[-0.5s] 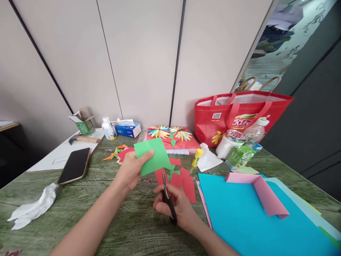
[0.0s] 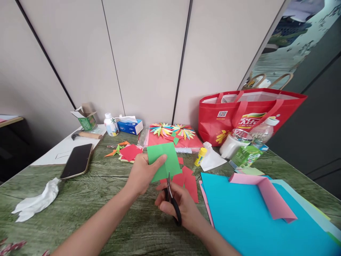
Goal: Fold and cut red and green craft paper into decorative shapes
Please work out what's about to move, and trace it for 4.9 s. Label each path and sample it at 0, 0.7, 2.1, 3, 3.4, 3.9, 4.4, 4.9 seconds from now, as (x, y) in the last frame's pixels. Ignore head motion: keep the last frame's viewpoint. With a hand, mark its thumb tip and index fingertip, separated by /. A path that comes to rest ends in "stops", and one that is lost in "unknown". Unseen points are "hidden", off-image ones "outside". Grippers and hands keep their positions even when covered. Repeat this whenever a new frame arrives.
green paper square: (164, 161) (165, 162) (165, 163) (170, 169) stops
left hand: (169, 157)/(169, 160) (169, 159)/(168, 165) (171, 160)/(169, 164) (176, 163)/(175, 171) (173, 161)/(171, 172) (174, 160)/(168, 175) (174, 160)/(168, 176) (175, 161)/(171, 176)
right hand: (160, 207)/(159, 193) (159, 206)/(159, 193) (158, 202)/(160, 198) (159, 203)/(166, 198) (159, 200)/(167, 198) (160, 199)/(162, 196) stops

